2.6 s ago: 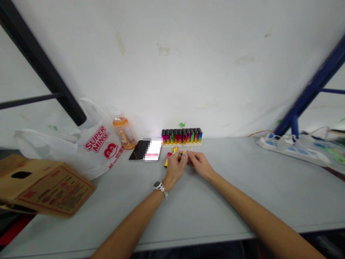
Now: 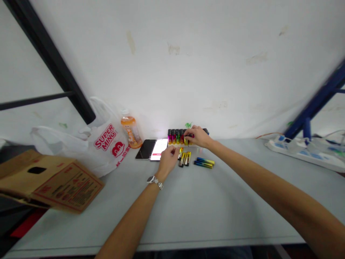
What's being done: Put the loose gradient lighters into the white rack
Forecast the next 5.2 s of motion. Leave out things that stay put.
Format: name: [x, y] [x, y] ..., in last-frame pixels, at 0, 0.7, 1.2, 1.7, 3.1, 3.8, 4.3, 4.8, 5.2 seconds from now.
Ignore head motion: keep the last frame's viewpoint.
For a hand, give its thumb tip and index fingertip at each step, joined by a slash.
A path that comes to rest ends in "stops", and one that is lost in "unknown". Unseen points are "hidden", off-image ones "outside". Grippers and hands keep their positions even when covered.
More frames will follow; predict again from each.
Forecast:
yellow gradient lighter: [188, 158] [188, 158] [188, 155] [201, 152] [206, 154] [206, 152] [204, 151] [201, 141] [198, 139]
left hand: [179, 147]/[178, 155] [177, 148]/[179, 154] [176, 147]/[177, 153] [178, 147]/[179, 154] [184, 150]/[184, 156] [185, 150]/[184, 157] [185, 150]/[184, 157] [185, 152]/[184, 158] [185, 159]/[181, 157]
right hand: [186, 137]/[184, 136] [193, 154]/[186, 150] [189, 158]/[187, 157] [201, 141]/[199, 144] [206, 145]/[203, 158] [206, 142]/[198, 151] [202, 142]/[196, 145] [201, 142]/[200, 138] [198, 140]/[197, 137]

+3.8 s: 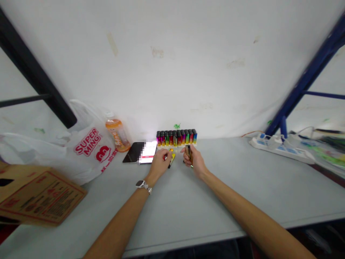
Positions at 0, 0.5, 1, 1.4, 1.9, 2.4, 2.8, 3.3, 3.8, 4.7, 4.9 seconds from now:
yellow gradient lighter: [190, 153] [189, 152] [186, 142] [184, 141] [184, 140] hidden hidden hidden hidden hidden hidden
yellow gradient lighter: [171, 160] [171, 160] [171, 160] [171, 158] [173, 159] [172, 154] [170, 150] [172, 155] [172, 155] [173, 152] [172, 150]
left hand: [171, 152]/[171, 159] [171, 152]/[171, 159] [172, 154]/[171, 160] [172, 161]/[169, 159] [169, 162]/[171, 162] [175, 152]/[173, 155] [174, 148]/[175, 152] [177, 153]/[173, 164] [179, 152]/[171, 163] [175, 148]/[180, 150] [176, 149]/[177, 149]
right hand: [190, 143]/[183, 152] [186, 144]/[182, 147] [187, 143]/[186, 139] [185, 141]/[184, 139] [185, 138]/[183, 137] [183, 147]/[182, 140] [182, 155]/[181, 156] [180, 159]/[181, 162] stops

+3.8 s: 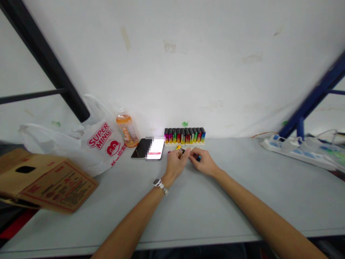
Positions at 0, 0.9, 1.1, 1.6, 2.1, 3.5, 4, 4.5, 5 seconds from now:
yellow gradient lighter: [182, 153] [183, 149] [182, 147] [179, 141] stops
yellow gradient lighter: [178, 148] [178, 148] [178, 148] [178, 148] [178, 148] [177, 153] [188, 146] [185, 152] [183, 151]
left hand: [189, 150]/[181, 160] [185, 146]/[189, 148] [186, 146]/[187, 146] [181, 137]/[180, 134] [181, 137]/[181, 134] [167, 153]/[173, 152] [195, 144]/[195, 144] [191, 150]/[185, 159] [188, 148]/[184, 157]
right hand: [190, 157]/[191, 161] [191, 157]/[189, 160] [191, 158]/[189, 160] [191, 158]/[189, 160] [191, 159]/[189, 161] [181, 155]/[180, 155] [189, 149]/[187, 149] [197, 152]/[193, 149] [195, 156]/[190, 155]

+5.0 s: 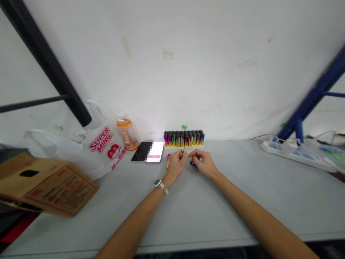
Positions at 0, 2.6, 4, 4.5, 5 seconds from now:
yellow gradient lighter: [181, 154] [183, 158] [173, 141] stops
right hand: [194, 159]/[189, 158] [183, 163]/[181, 159] [193, 151]/[192, 156] [195, 164]/[196, 161] [192, 164]/[194, 162]

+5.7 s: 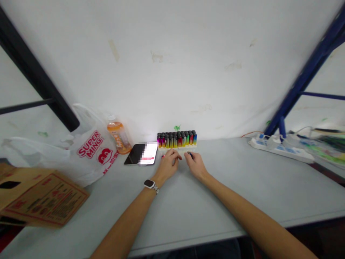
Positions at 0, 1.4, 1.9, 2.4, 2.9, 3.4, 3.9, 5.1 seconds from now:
blue-to-yellow gradient lighter: [191, 155] [189, 155] [188, 147] [185, 141] [186, 140] [184, 140] [187, 138] [187, 138]
blue-to-yellow gradient lighter: [187, 163] [187, 163] [187, 163] [187, 163] [187, 163] [187, 163] [187, 163] [184, 150]
right hand: [184, 153]/[188, 162] [184, 153]/[184, 159] [187, 148]/[187, 145] [189, 141]/[188, 140] [188, 138]/[185, 137] [190, 137]/[188, 137] [189, 142]/[184, 136] [181, 150]/[186, 159]

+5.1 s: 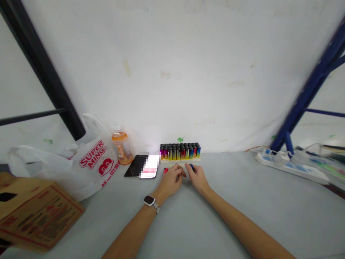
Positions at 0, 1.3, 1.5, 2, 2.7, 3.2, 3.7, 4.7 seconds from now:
blue-to-yellow gradient lighter: [192, 168] [195, 167] [195, 166] [194, 164] [201, 156] [199, 153] stops
left hand: [181, 175]/[186, 178] [181, 175]/[186, 178] [181, 175]/[186, 178] [181, 175]/[186, 179] [181, 175]/[186, 179] [182, 175]/[186, 179] [181, 175]/[186, 179] [168, 174]/[169, 174]
right hand: [186, 164]/[190, 175] [190, 166]/[191, 173] [190, 165]/[191, 172] [189, 164]/[190, 164] [200, 157]/[198, 155] [198, 152]/[197, 151] [198, 151]/[193, 149] [174, 171]/[171, 160]

